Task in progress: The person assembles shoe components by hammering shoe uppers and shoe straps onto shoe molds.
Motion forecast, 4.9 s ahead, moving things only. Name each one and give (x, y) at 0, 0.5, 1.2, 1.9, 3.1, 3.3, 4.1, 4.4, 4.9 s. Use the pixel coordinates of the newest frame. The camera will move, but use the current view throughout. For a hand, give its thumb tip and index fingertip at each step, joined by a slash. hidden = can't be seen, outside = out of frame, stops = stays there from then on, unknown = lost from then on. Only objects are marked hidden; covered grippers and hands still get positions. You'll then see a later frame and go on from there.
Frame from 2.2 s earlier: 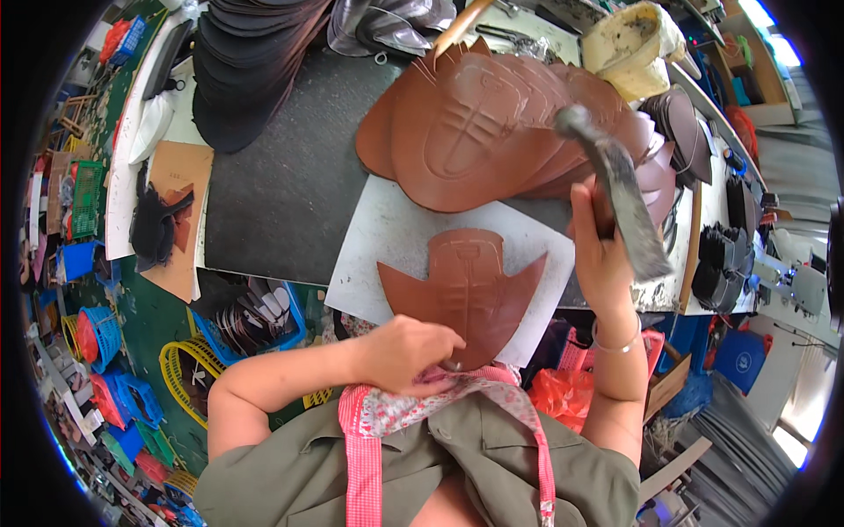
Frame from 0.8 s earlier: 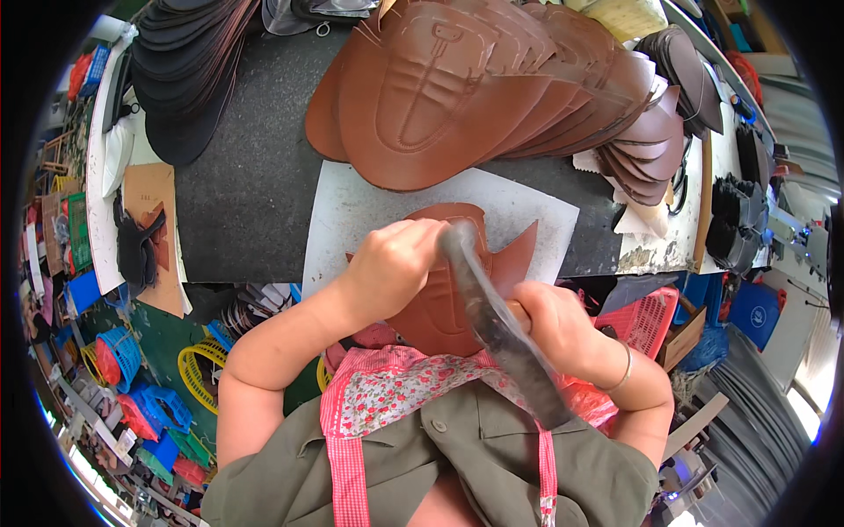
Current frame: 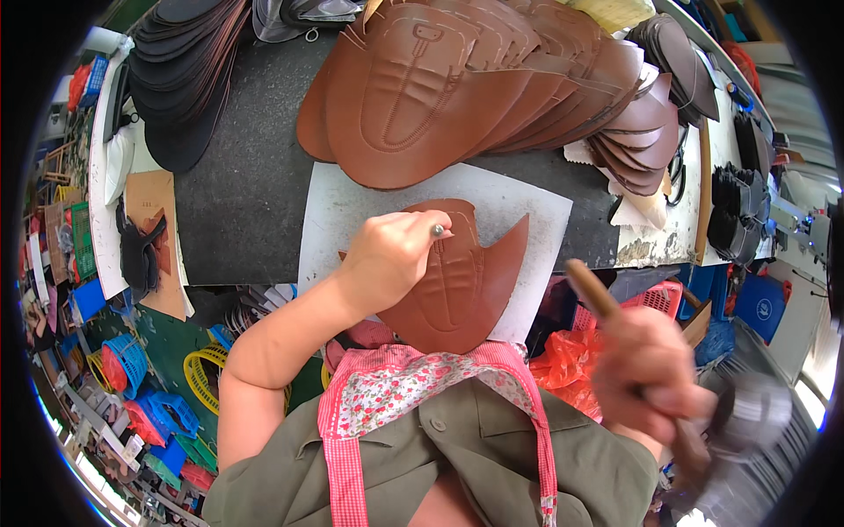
claw hammer with dark wooden handle: (666, 408) (342, 178) (258, 173) stops
small metal punch: (439, 231) (382, 244) (316, 223) hidden (399, 52) (378, 59) (366, 61) (402, 89) (467, 149)
single brown leather shoe upper: (448, 279) (444, 301) (413, 266) (399, 118) (474, 133) (470, 132) (469, 105) hidden hidden
stack of brown leather uppers: (415, 95) (415, 95) (415, 95) (399, 81) (490, 95) (482, 91) (479, 76) (467, 102) (573, 177)
left hand: (433, 229)/(438, 225) (403, 277)/(377, 251) (326, 226)/(315, 219) (330, 58)/(305, 50) (438, 90)/(396, 74) (438, 98)/(390, 79) (439, 87)/(402, 64) (414, 148)/(396, 77) (518, 195)/(491, 115)
right hand: (623, 425)/(621, 370) (377, 206)/(388, 183) (385, 56)/(412, 35) (516, 77)/(559, 98) (530, 153)/(551, 129) (535, 148)/(554, 111) (498, 127)/(546, 106) (527, 195)/(651, 156) (567, 287)/(645, 235)

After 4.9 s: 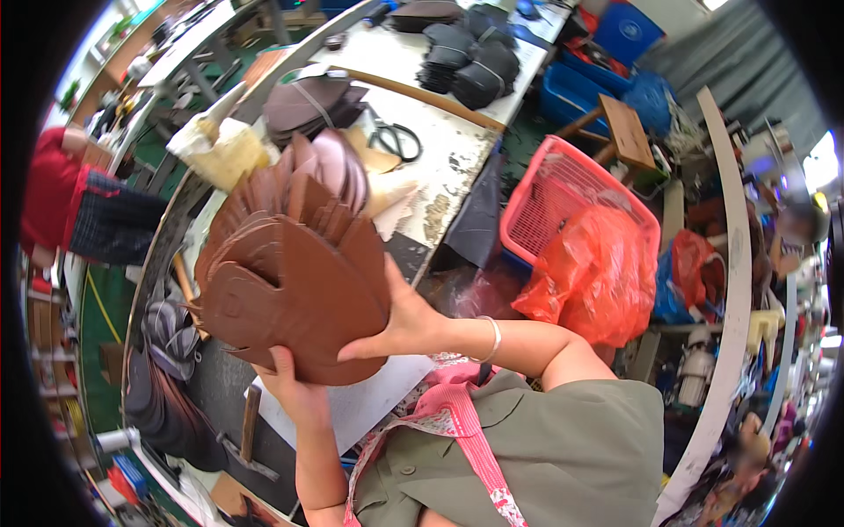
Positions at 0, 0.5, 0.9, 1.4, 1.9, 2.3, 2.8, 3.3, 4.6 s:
small metal punch: (282, 333) (331, 321) (321, 352) (254, 335) (208, 300) (234, 315) (267, 331) (328, 344) (245, 280)
stack of brown leather uppers: (301, 292) (583, 180) (561, 210) (544, 219) (511, 236) (511, 236) (511, 236) hidden hidden
stack of brown leather uppers: (257, 198) (257, 198) (257, 198) (257, 198) (239, 261) (224, 252) (319, 303) (417, 289) hidden
left hand: (286, 341)/(256, 320) (376, 325)/(344, 315) (357, 346)/(332, 345) (302, 325)/(259, 319) (254, 284)/(224, 304) (252, 277)/(229, 287) (300, 338)/(298, 317) (420, 363)/(346, 323) (286, 270)/(263, 274)
right hand: (347, 343)/(355, 252) (575, 182)/(599, 180) (546, 215)/(555, 205) (478, 189)/(481, 185) (253, 193)/(292, 158) (226, 255)/(242, 183) (381, 342)/(367, 279) (471, 281)/(435, 260) (519, 186)/(529, 185)

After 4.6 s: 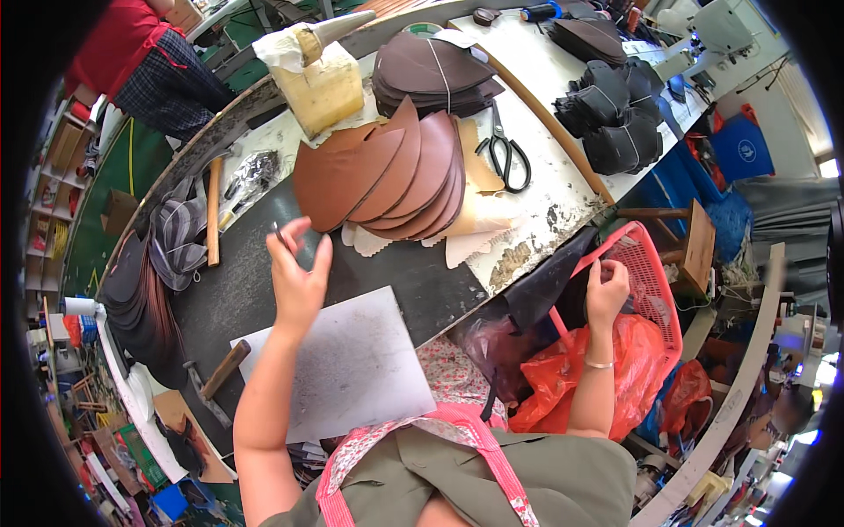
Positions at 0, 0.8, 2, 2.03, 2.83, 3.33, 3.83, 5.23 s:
small metal punch: (278, 233) (321, 184) hidden hidden (352, 309) (343, 315) (343, 318) (348, 313)
stack of brown leather uppers: (382, 175) (390, 173) (357, 280) (363, 280) (661, 271) (629, 293) stops
red plastic bag: (613, 375) (613, 375) (613, 375) (613, 375) (613, 375) (614, 385) (613, 416) (610, 391)
left hand: (328, 242)/(300, 234) (375, 206)/(332, 190) (304, 259)/(325, 224) (306, 268)/(326, 226) (390, 323)/(365, 305) (378, 320)/(358, 315) (377, 319)/(361, 313) (380, 311)/(364, 307)
right hand: (592, 262)/(601, 266) (400, 160)/(440, 130) (410, 343)/(426, 293) (413, 348)/(432, 293) (638, 285)/(648, 287) (591, 340)/(629, 324) (660, 410)/(685, 411) (603, 382)/(627, 360)

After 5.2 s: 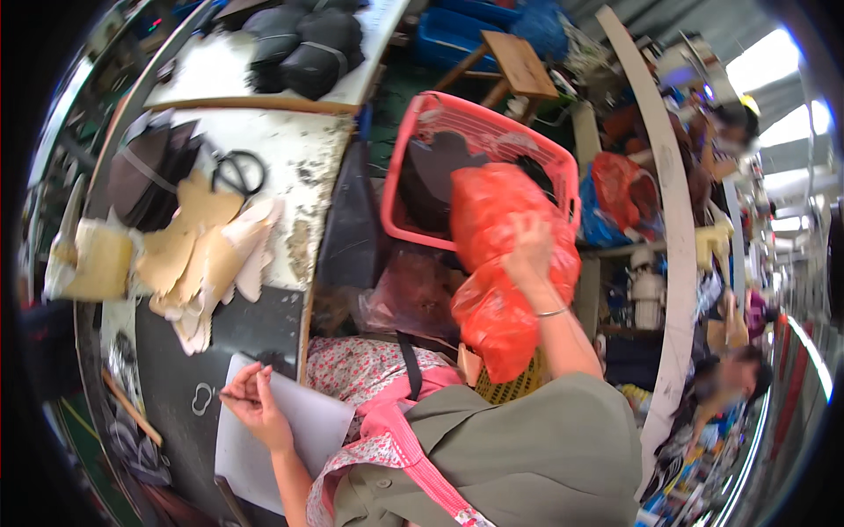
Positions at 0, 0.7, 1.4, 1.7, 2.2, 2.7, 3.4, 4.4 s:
claw hammer with dark wooden handle: (231, 501) (231, 501) (231, 501) (231, 501) (231, 501) (248, 510) (118, 358) (128, 394)
small metal punch: (239, 398) (252, 495) (284, 495) hidden hidden hidden hidden hidden
red plastic bag: (512, 263) (460, 301) stops
white cutting board: (281, 435) (281, 435) (310, 383) (279, 449) outside outside outside outside
left hand: (256, 375)/(245, 383) (262, 485)/(255, 499) (316, 484)/(297, 496) (340, 513)/(308, 494) outside outside outside (173, 507)/(143, 498)
right hand: (511, 252)/(515, 216) (331, 210)/(335, 187) (444, 282)/(419, 257) (337, 338)/(295, 313) (233, 507)/(233, 505) (259, 490)/(244, 483) (136, 356)/(135, 343) (198, 315)/(191, 300)

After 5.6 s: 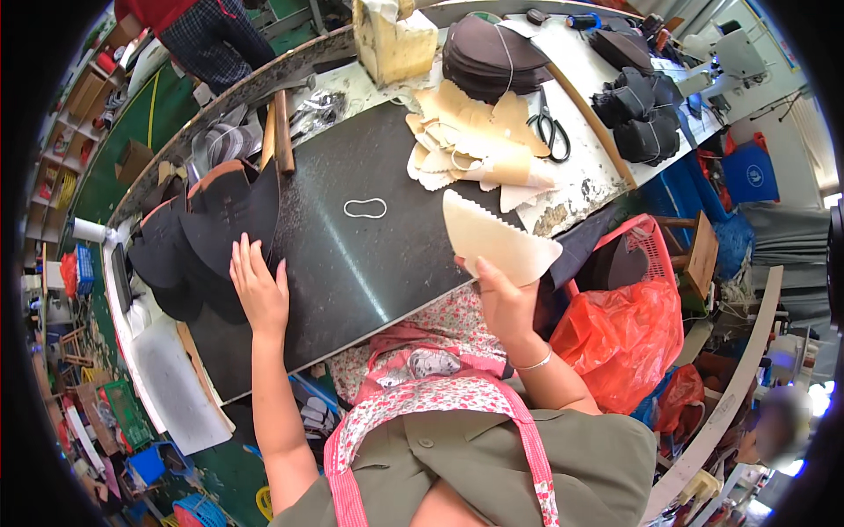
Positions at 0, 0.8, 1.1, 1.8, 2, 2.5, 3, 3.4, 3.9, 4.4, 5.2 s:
beige scalloped fabric piece: (497, 241) (583, 232) (595, 237) (589, 228) (577, 226) (585, 215) (488, 170) (481, 122) hidden hidden hidden
single black shoe upper: (232, 221) (232, 228) (232, 228) (232, 228) (232, 228) (232, 228) (234, 224) (272, 224) (369, 236) (380, 246) (380, 246)
left hand: (282, 261)/(258, 241) (472, 327)/(495, 322) (476, 238)/(489, 217) (499, 368)/(524, 360) (460, 215)/(466, 193) (387, 101)/(356, 74) (277, 248)/(258, 236) (324, 234)/(306, 219) (426, 280)/(410, 263) (273, 272)/(275, 266) (163, 308)/(174, 295)
right hand: (478, 259)/(488, 232) (571, 254)/(588, 227) (586, 255)/(602, 230) (581, 248)/(595, 223) (570, 247)/(582, 227) (574, 236)/(586, 220) (487, 193)/(484, 188) (488, 139)/(492, 120) (504, 168)/(500, 143) (446, 164)/(444, 148) (417, 150)/(415, 141)

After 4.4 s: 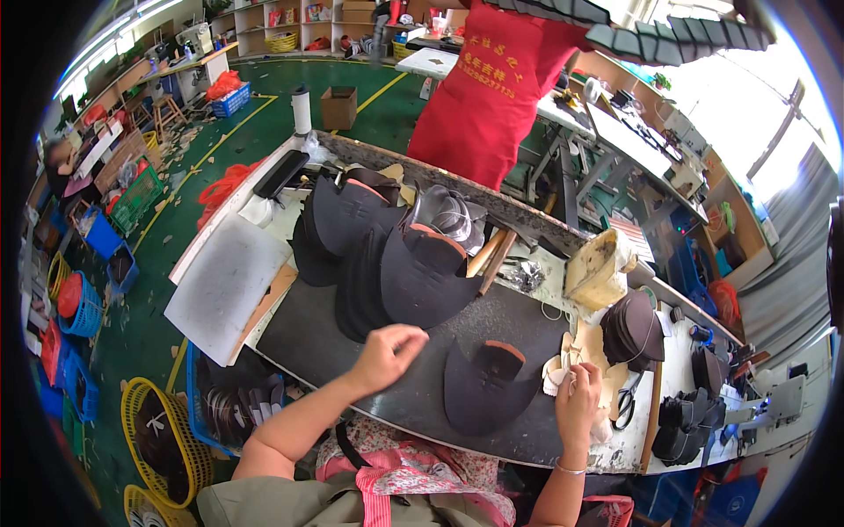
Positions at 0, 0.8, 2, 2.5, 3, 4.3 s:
chain of black and white shoe pieces: (646, 37) (646, 37) (419, 259) (397, 229) (364, 219) (381, 232)
black-handled scissors: (625, 403) (625, 403) hidden hidden (558, 332) (291, 260)
left hand: (422, 340)/(423, 337) (335, 263)/(347, 267) (276, 148)/(267, 168) (224, 115)/(224, 113) (271, 274)/(275, 259) (169, 147)/(177, 144)
right hand: (569, 381)/(576, 370) (579, 367)/(582, 362) (655, 412)/(652, 417) (683, 401)/(690, 409) (564, 307)/(547, 313) (299, 287)/(320, 269)

